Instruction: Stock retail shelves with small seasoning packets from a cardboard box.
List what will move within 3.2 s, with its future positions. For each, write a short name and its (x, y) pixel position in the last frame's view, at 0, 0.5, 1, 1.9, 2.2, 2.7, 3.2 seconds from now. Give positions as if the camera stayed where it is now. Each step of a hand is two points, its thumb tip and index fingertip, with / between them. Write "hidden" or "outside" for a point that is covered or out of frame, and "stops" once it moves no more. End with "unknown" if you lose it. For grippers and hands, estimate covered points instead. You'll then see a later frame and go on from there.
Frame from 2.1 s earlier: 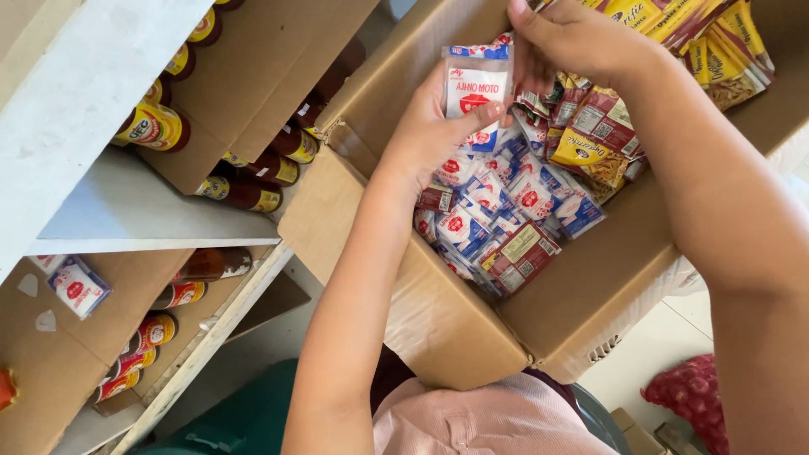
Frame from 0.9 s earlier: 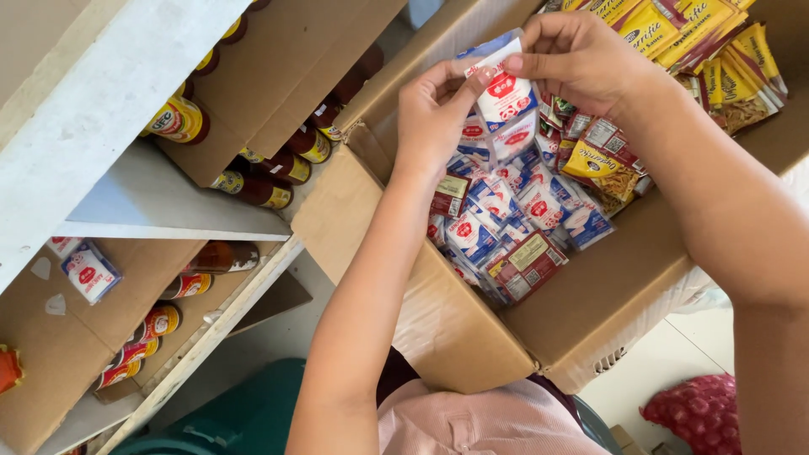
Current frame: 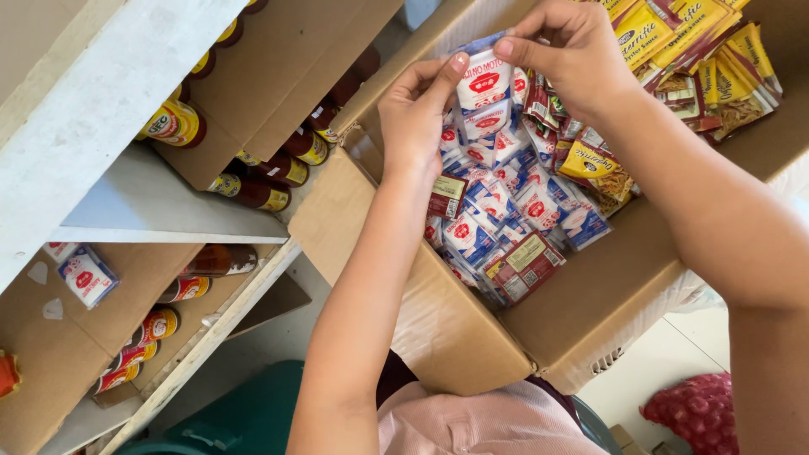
strip of white and blue Ajinomoto sachets: (484, 88) (487, 78) (483, 63) (509, 62) (511, 66) (524, 73) (523, 76)
left hand: (460, 63)/(457, 65) (458, 57)/(460, 59) (465, 60)/(448, 49) (515, 112)/(505, 77) (522, 133)/(514, 106) (524, 146)/(523, 128) (520, 153)/(521, 128)
right hand: (502, 51)/(509, 45) (515, 46)/(526, 41) (487, 84)/(476, 57) (530, 27)/(522, 15) (510, 45)/(513, 10) (540, 10)/(538, 5) (536, 12)/(535, 4)

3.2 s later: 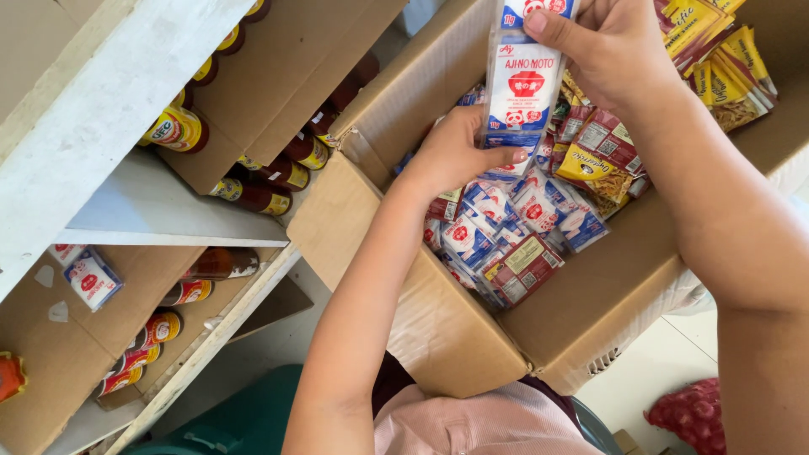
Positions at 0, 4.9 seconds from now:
strip of white and blue Ajinomoto sachets: (525, 81) (555, 62)

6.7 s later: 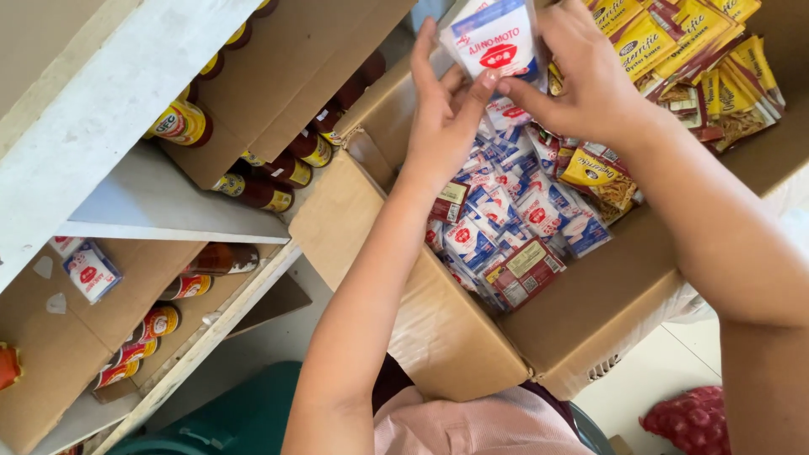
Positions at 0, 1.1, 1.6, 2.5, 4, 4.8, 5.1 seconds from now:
strip of white and blue Ajinomoto sachets: (496, 48) (448, 57) (454, 57) (462, 67) (494, 96) (504, 66) (503, 57)
left hand: (489, 78)/(429, 23) (384, 55)/(406, 25) (405, 55)/(412, 33) (427, 56)/(425, 38) (459, 77)/(459, 67) (477, 87)/(457, 51) (470, 80)/(457, 58)
right hand: (507, 86)/(520, 36) (512, 85)/(542, 30) (514, 81)/(534, 25) (516, 80)/(538, 68) (532, 123)/(504, 111) (562, 79)/(552, 75) (572, 98)/(552, 65)

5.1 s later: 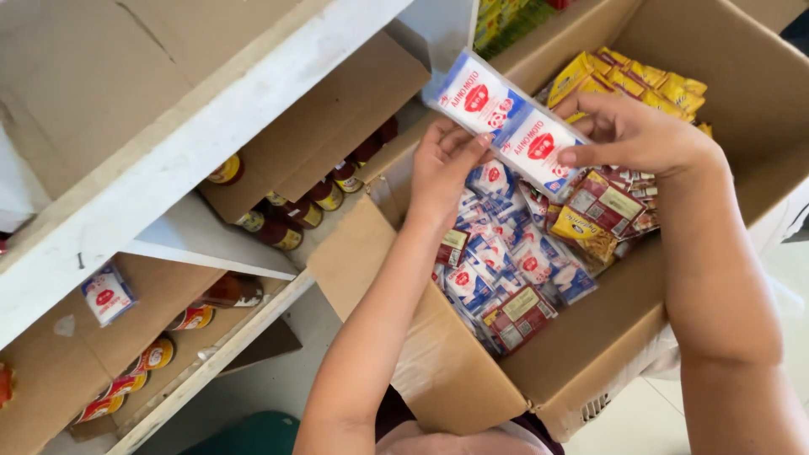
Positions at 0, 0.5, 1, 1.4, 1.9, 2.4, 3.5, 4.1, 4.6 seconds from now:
strip of white and blue Ajinomoto sachets: (508, 123) (482, 35) outside outside outside outside outside outside outside
left hand: (481, 138)/(470, 120) (444, 51)/(427, 18) outside outside outside outside outside outside outside
right hand: (565, 159)/(547, 133) (557, 91)/(556, 58) outside outside outside outside outside outside outside

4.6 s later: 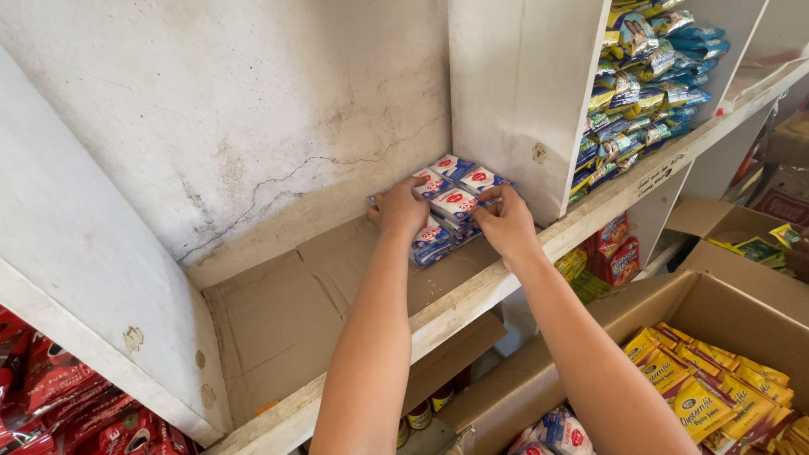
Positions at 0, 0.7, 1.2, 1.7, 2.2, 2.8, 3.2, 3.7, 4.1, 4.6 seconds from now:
strip of white and blue Ajinomoto sachets: (442, 193) (443, 191) (443, 176) hidden hidden hidden hidden hidden hidden hidden
strip of white and blue Ajinomoto sachets: hidden hidden hidden (541, 384) (562, 366) (589, 344) (589, 313) (588, 347) (587, 353) (620, 346)
left hand: (418, 205)/(425, 182) (408, 176)/(358, 187) (404, 150)/(362, 123) unknown
right hand: (472, 209)/(479, 199) (477, 205)/(484, 195) (487, 188)/(492, 184) (535, 400)/(524, 370) (547, 392)/(540, 356) (580, 321)/(580, 321) (602, 294)/(607, 277) (611, 302)/(615, 301) (584, 315)/(578, 332) (626, 276)/(622, 305)

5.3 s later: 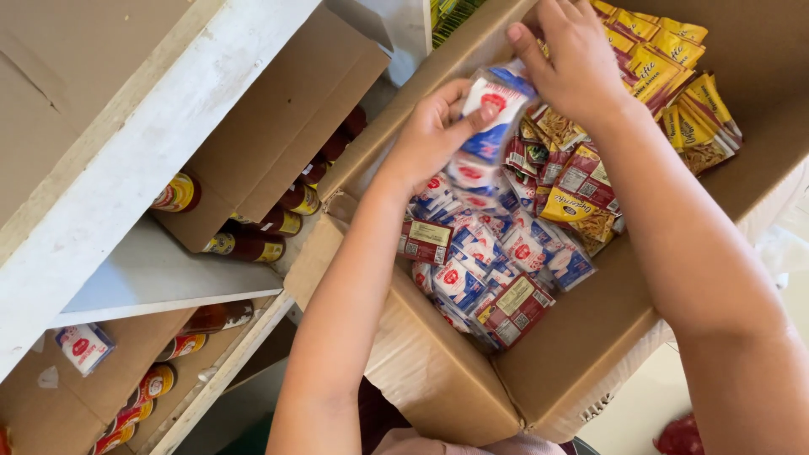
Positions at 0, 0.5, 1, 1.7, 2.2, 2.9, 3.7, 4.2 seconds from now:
strip of white and blue Ajinomoto sachets: (490, 116) (473, 72) (499, 100) (475, 77) (480, 74) (456, 58) (471, 76) (473, 81)
left hand: (489, 106)/(494, 105) (471, 88)/(458, 35) (481, 86)/(495, 81) (462, 69)/(460, 40) (485, 90)/(432, 30) (458, 75)/(389, 34) (483, 83)/(400, 25) (472, 79)/(446, 34)
right hand: (527, 29)/(548, 38) (484, 48)/(489, 73) (496, 42)/(491, 54) (480, 53)/(484, 64) (493, 40)/(496, 50) (465, 80)/(469, 50) (488, 48)/(491, 64) (487, 48)/(492, 50)

